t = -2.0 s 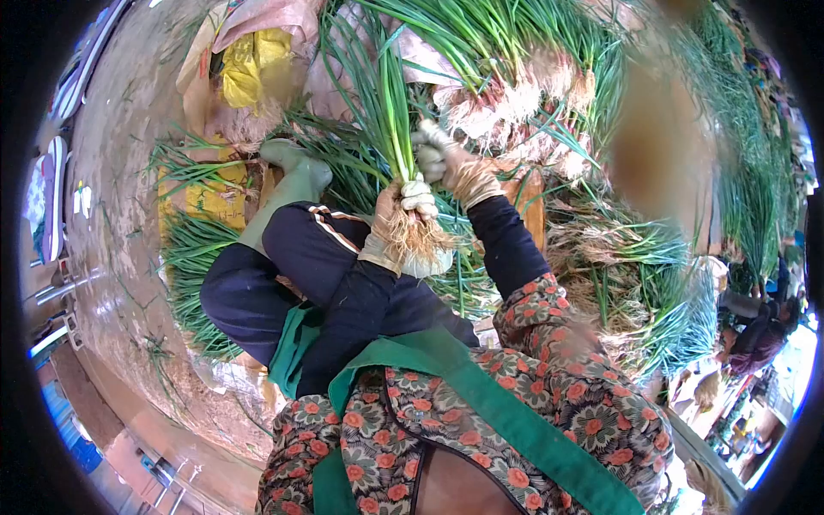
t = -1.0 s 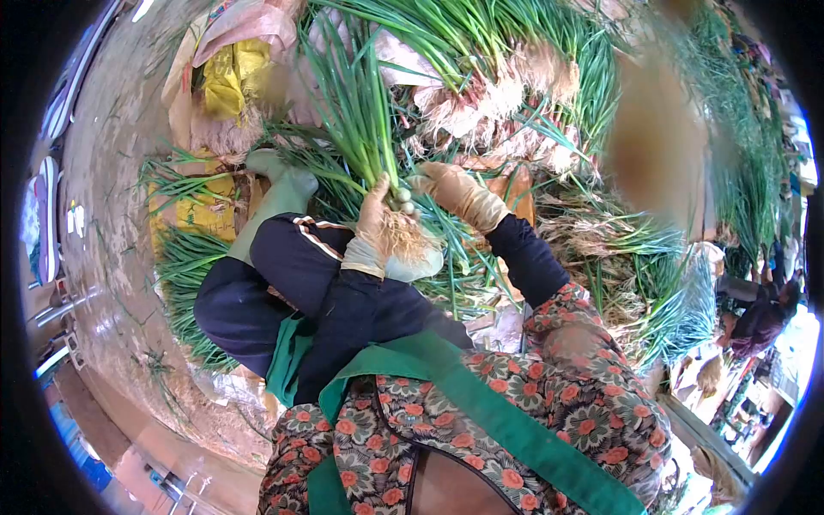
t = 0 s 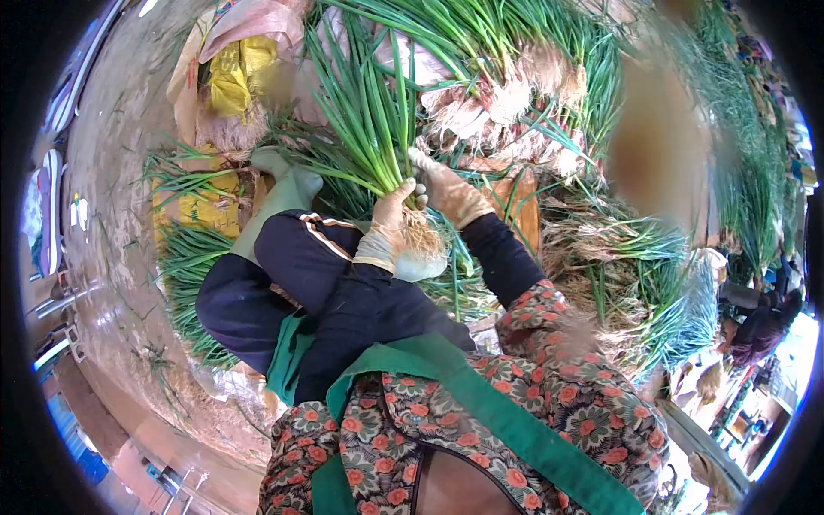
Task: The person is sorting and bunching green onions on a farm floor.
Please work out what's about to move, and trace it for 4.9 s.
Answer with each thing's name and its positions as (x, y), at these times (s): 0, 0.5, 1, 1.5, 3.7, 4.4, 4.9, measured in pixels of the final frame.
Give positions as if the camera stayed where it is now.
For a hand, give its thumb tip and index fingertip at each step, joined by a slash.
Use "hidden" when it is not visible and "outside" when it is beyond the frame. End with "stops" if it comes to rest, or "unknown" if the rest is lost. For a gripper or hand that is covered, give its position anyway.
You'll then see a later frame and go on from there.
left hand: (410, 181)/(412, 181) (410, 183)/(414, 182) (403, 169)/(418, 165) (412, 175)/(413, 175) (414, 174)/(420, 181) stops
right hand: (413, 158)/(407, 172) (411, 146)/(405, 158) (484, 116)/(490, 104) (430, 186)/(423, 187) (435, 138)/(428, 133) (419, 132)/(419, 137) (431, 163)/(440, 163)

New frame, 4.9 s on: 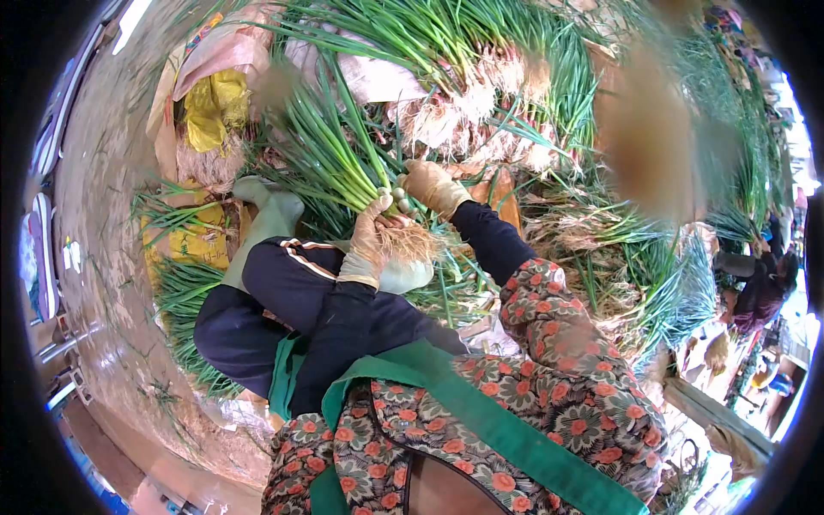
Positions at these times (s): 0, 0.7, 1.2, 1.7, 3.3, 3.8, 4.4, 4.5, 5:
bunch of green onions: (348, 167) (326, 152) (336, 160) (340, 163) (333, 169) (334, 161) (322, 153) (320, 157) (329, 159)
few green onion stalks: hidden hidden hidden hidden hidden (398, 67) (387, 62) (382, 74) (363, 132)
left hand: (384, 199)/(390, 196) (350, 176)/(370, 163) (378, 182)/(382, 181) (372, 190)/(376, 189) (379, 197)/(388, 200) (357, 193)/(372, 192) (357, 182)/(367, 178) (358, 180)/(369, 175) (366, 178)/(378, 176)
right hand: (402, 176)/(411, 175) (435, 123)/(433, 108) (412, 209)/(401, 192) (400, 145)/(389, 149) (380, 148)/(376, 142) (416, 136)/(409, 142) (419, 119)/(427, 112) (405, 137)/(414, 128) (597, 201)/(588, 201)

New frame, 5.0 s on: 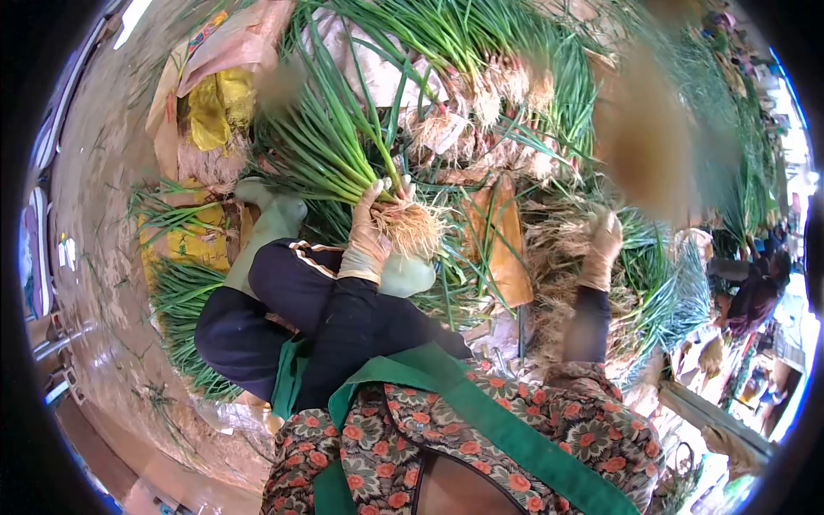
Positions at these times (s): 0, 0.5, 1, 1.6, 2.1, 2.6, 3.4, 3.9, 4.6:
bunch of green onions: (341, 161) (344, 174) (338, 174) (337, 166) (350, 175) (358, 172) (340, 155) (342, 162) (358, 183)
left hand: (378, 182)/(389, 179) (383, 202)/(388, 202) (374, 204)/(384, 199) (372, 190)/(383, 189) (383, 200)/(390, 200) (379, 202)/(389, 202) (352, 189)/(378, 177) (384, 194)/(399, 198) (402, 228)/(411, 188)
right hand: (600, 208)/(590, 208) (389, 175)/(377, 190) (430, 164)/(423, 166) (415, 198)/(405, 186) (409, 157)/(401, 164) (393, 186)/(391, 191) (481, 163)/(479, 151) (413, 171)/(394, 179) (525, 273)/(517, 263)

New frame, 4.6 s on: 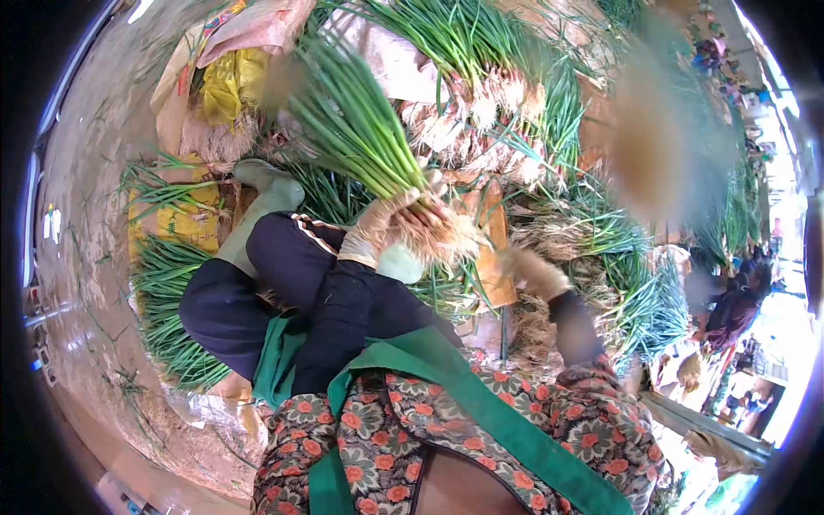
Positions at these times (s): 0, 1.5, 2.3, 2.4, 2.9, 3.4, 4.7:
bunch of green onions: (375, 152) (366, 166) (328, 153) (323, 135) (354, 137) (381, 158) (374, 160)
small handful of green onions: hidden (427, 133) (155, 191) stops
few green onion stalks: hidden hidden hidden (435, 37) (449, 65) (412, 124) hidden
left hand: (412, 193)/(420, 164) (407, 200)/(403, 204) (361, 174)/(363, 184) (358, 168)/(362, 174) (392, 166)/(398, 165) (410, 189)/(413, 192) (398, 190)/(406, 193)
right hand: (516, 256)/(509, 247) (418, 219)/(417, 209) (291, 100)/(287, 75) (399, 75)/(403, 66) (458, 118)/(461, 113) (427, 206)/(427, 212) (441, 182)/(439, 178)

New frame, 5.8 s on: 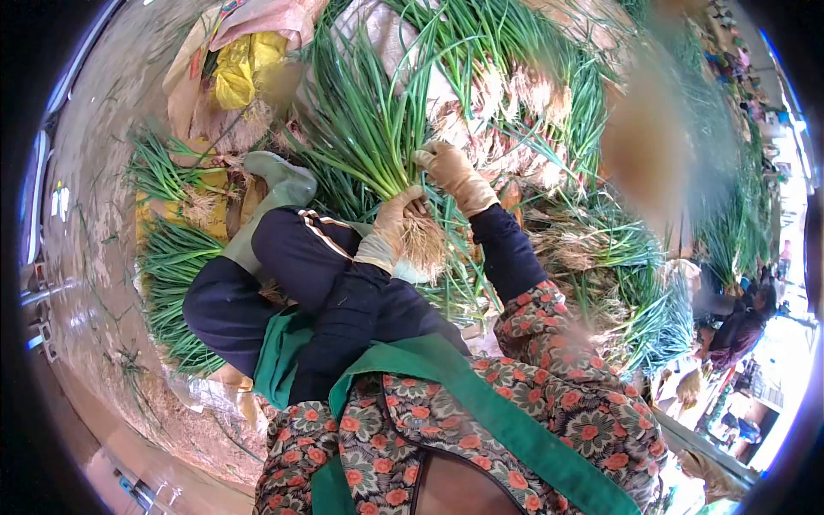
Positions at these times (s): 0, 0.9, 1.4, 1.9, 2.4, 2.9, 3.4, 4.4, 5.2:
bunch of green onions: (385, 157) (382, 153) (382, 145) (384, 156) (362, 142) (372, 150) (328, 123) (364, 137) (361, 137)
left hand: (418, 188)/(420, 194) (423, 193)/(427, 196) (390, 176)/(409, 182) (418, 187)/(423, 185) (394, 169)/(401, 165) (411, 180)/(413, 186) (346, 150)/(359, 130) (399, 161)/(406, 165) (391, 161)/(405, 161)
right hand: (414, 154)/(419, 157) (421, 146)/(419, 141) (445, 169)/(429, 181) (450, 225)/(451, 217) (451, 146)/(455, 146) (411, 162)/(406, 177) (459, 140)/(451, 133) (426, 162)/(427, 154) (452, 156)/(447, 148)

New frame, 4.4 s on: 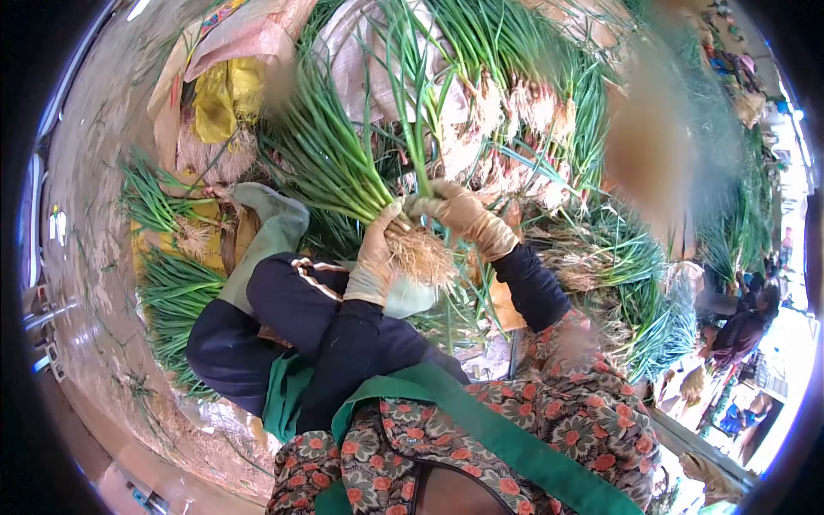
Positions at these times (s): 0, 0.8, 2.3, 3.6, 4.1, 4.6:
bunch of green onions: (353, 180) (348, 188) (336, 175) (342, 175) (354, 180) (337, 178)
left hand: (391, 206)/(400, 207) (383, 214)/(398, 211) (368, 213)/(385, 205) (368, 207)/(396, 193) (393, 208)/(403, 209) (360, 211)/(380, 195)
right hand: (421, 203)/(422, 192) (449, 184)/(444, 175) (449, 119)/(450, 113) (481, 107)/(483, 98) (425, 226)/(421, 218) (456, 158)/(451, 150)

